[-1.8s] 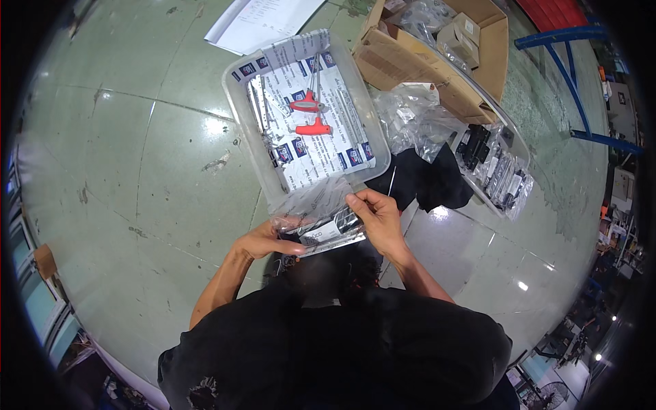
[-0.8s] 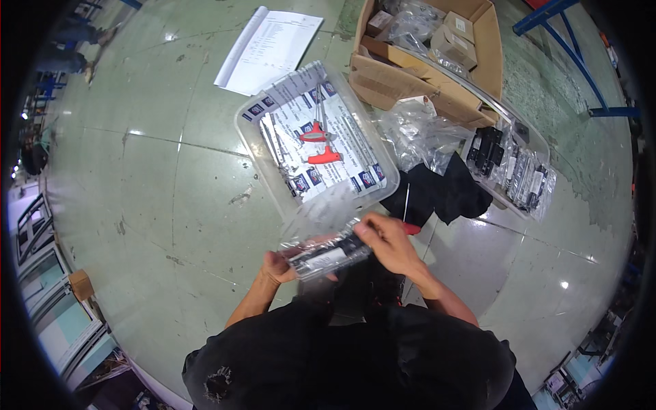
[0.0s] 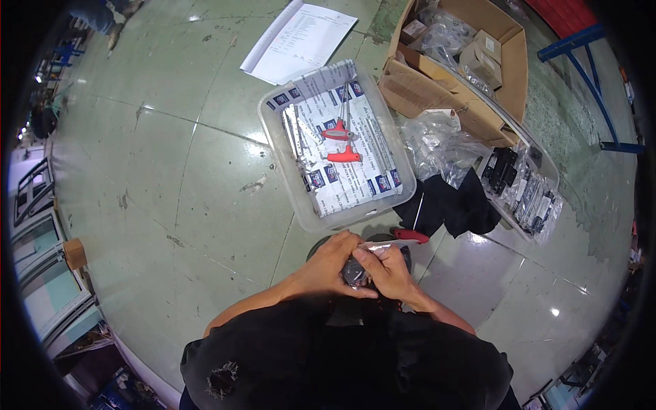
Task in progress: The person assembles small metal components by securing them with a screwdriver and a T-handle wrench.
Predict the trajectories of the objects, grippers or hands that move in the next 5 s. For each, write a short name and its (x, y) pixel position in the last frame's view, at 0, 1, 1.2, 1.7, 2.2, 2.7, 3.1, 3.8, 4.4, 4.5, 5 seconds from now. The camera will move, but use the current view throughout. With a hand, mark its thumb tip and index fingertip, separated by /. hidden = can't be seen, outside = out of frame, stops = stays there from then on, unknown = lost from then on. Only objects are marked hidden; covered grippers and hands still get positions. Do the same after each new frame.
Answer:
large clear plastic bag: (367, 260) (384, 230) (370, 226) (364, 256) (454, 213) (441, 149) stops
small clear plastic bag: hidden hidden hidden hidden hidden (326, 218) (326, 203) (329, 224) (317, 232) (319, 227) (324, 184)
long black hinge leaf: hidden hidden hidden hidden (272, 204) (340, 211) (351, 194) (351, 199) (366, 195) (368, 194) (381, 191)
left hand: (368, 295)/(367, 245) (348, 221)/(348, 215) (323, 210)/(329, 212) (295, 176)/(311, 186) (255, 163)/(273, 164) (311, 170)/(322, 173) (314, 158)/(324, 160) (330, 194)/(334, 192) (302, 204)/(312, 202) (301, 198)/(313, 196) (307, 176)/(328, 171)
right hand: (359, 251)/(355, 264) (358, 221)/(353, 230) (340, 228)/(338, 241) (349, 280)/(363, 281) (458, 244)/(455, 241) (392, 195)/(385, 186) (341, 160)/(322, 163) (348, 195)/(344, 190) (365, 195)/(363, 190) (354, 192)/(352, 185) (341, 203)/(344, 201)

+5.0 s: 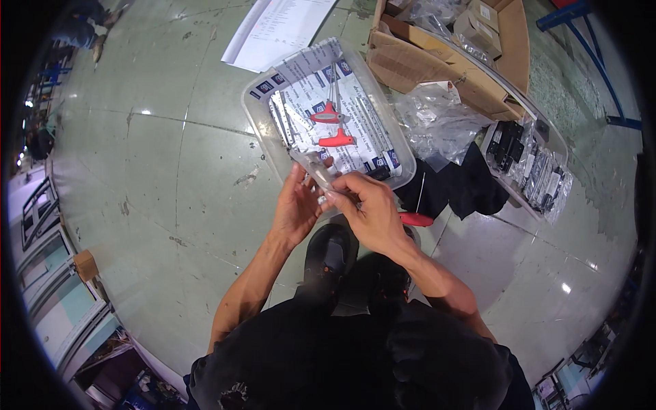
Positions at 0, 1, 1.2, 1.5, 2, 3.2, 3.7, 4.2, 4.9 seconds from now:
small clear plastic bag: (316, 172) (339, 189) (339, 199) (342, 222) (328, 246) (309, 179) (290, 152) (302, 148) (310, 173)
left hand: (298, 166)/(321, 157) (333, 212)/(336, 200) (343, 220)/(342, 214) (351, 249)/(347, 222) (351, 270)/(337, 238) (304, 141)/(307, 161) (293, 139)/(284, 153) (302, 150)/(296, 157) (305, 162)/(299, 165)
right hand: (334, 192)/(338, 188) (370, 183)/(371, 192) (365, 188)/(368, 203) (357, 207)/(349, 226) (333, 235)/(336, 239) (313, 222)/(321, 221) (373, 248)/(383, 249) (367, 219)/(379, 227) (325, 181)/(330, 177)

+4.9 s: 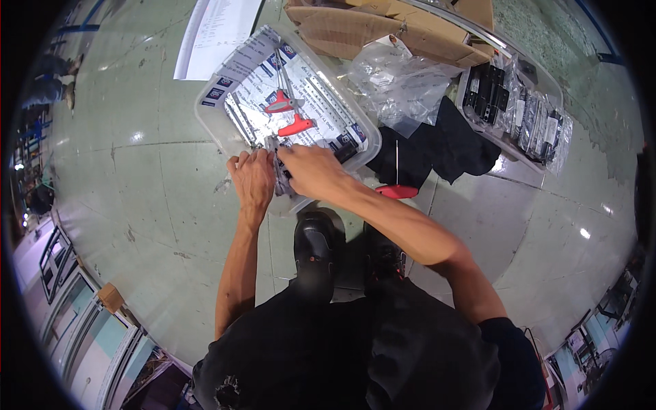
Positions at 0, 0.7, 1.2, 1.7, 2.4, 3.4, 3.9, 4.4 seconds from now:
small clear plastic bag: (278, 167) (279, 169) (287, 168) hidden hidden (276, 176) (263, 190) (247, 212)
left hand: (272, 157)/(268, 161) (268, 168)/(267, 167) (278, 165)/(277, 164) (291, 167)/(290, 150) (279, 164)/(278, 159) (267, 177)/(263, 177) (260, 184)/(256, 182) (252, 215)/(245, 202)
right hand: (293, 172)/(296, 167) (290, 161)/(290, 152) (287, 146)/(286, 142) (294, 148)/(294, 135) (272, 158)/(272, 148) (302, 157)/(295, 149) (280, 173)/(269, 165) (275, 173)/(271, 166)

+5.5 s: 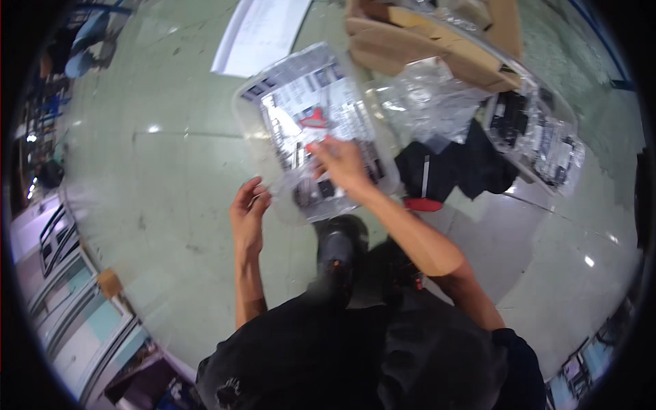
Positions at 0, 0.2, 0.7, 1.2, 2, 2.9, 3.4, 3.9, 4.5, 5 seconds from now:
small clear plastic bag: (279, 192) (290, 185) (352, 177) (430, 111) hidden hidden hidden hidden hidden hidden
perforated metal strip: hidden hidden hidden (302, 176) (302, 176) (301, 168) (295, 175) (296, 166) (357, 130) (356, 127)
left hand: (266, 193)/(260, 178) (275, 186)/(276, 175) (332, 187)/(343, 184) (286, 186)/(282, 175) (286, 178)/(282, 172) (302, 183)/(294, 185) (294, 179)/(294, 178) (297, 179)/(298, 175) (307, 179)/(308, 177) (311, 183)/(312, 178)
right hand: (307, 153)/(311, 156) (291, 163)/(297, 161) (376, 154)/(361, 144) (444, 130)/(446, 128) (347, 180)/(346, 172) (308, 181)/(304, 185) (302, 180)/(301, 173) (310, 190)/(306, 171) (358, 151)/(357, 142) (364, 162)/(361, 147)

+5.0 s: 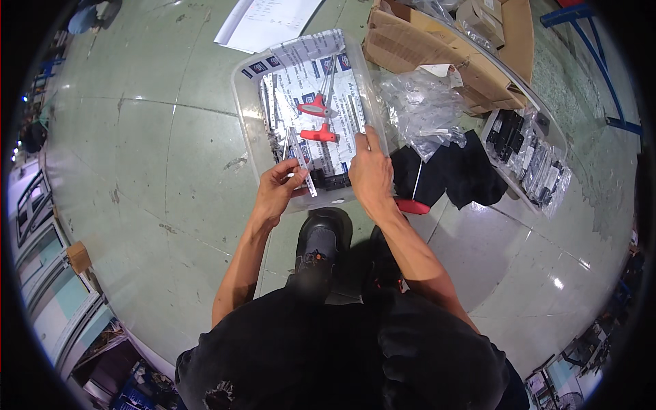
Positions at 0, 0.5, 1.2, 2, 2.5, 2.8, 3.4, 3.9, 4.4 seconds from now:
steel hinge pin: (286, 146) (286, 146) (286, 146) (286, 146) (286, 146) (286, 146) (289, 147) (308, 167) (320, 178)
perforated metal strip: (302, 164) (303, 163) (307, 162) (298, 159) (257, 102) (273, 108) stops
left hand: (306, 171)/(307, 166) (304, 171)/(304, 161) (307, 174)/(306, 161) (303, 170)/(302, 155) (265, 112)/(259, 97) (300, 180)/(298, 171) (289, 159)/(278, 157) (294, 179)/(298, 176) (296, 189)/(303, 184)
right hand: (363, 157)/(362, 142) (354, 165)/(362, 157) (344, 165)/(354, 148) (343, 176)/(360, 167) (368, 210)/(374, 201) (364, 190)/(364, 183) (356, 178)/(352, 173) (356, 188)/(350, 180) (361, 176)/(348, 162)

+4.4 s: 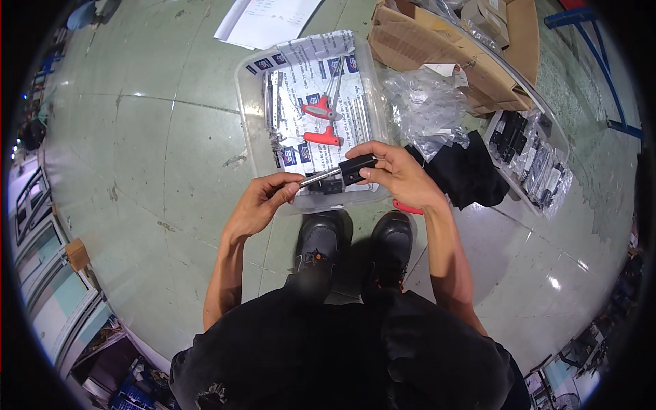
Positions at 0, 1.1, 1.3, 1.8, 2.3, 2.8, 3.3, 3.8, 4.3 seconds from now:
long black hinge leaf: (357, 169) (289, 177) (294, 172) (309, 189) (313, 192) (321, 200) (389, 206) (377, 196) (376, 199)
short black hinge leaf: (332, 187) (325, 181) (332, 185) (351, 144) (341, 160) (339, 178) (417, 196) (404, 190) (410, 190)
steel hinge pin: (322, 176) (293, 163) (298, 157) (318, 172) (320, 179) (306, 197) (373, 199) (357, 186) (354, 191)
left hand: (296, 188)/(304, 183) (280, 177)/(276, 179) (288, 174)/(287, 174) (300, 185)/(306, 189) (309, 189)/(310, 188) (316, 193)/(316, 198) (318, 191)/(317, 173) (321, 196)/(316, 183) (326, 199)/(325, 182)
right hand: (363, 174)/(350, 160) (321, 193)/(328, 173) (330, 204)/(339, 182) (352, 139)/(351, 135) (348, 145)/(334, 156) (330, 180)/(329, 187) (397, 203)/(399, 196) (409, 180)/(390, 185) (386, 196)/(387, 190)

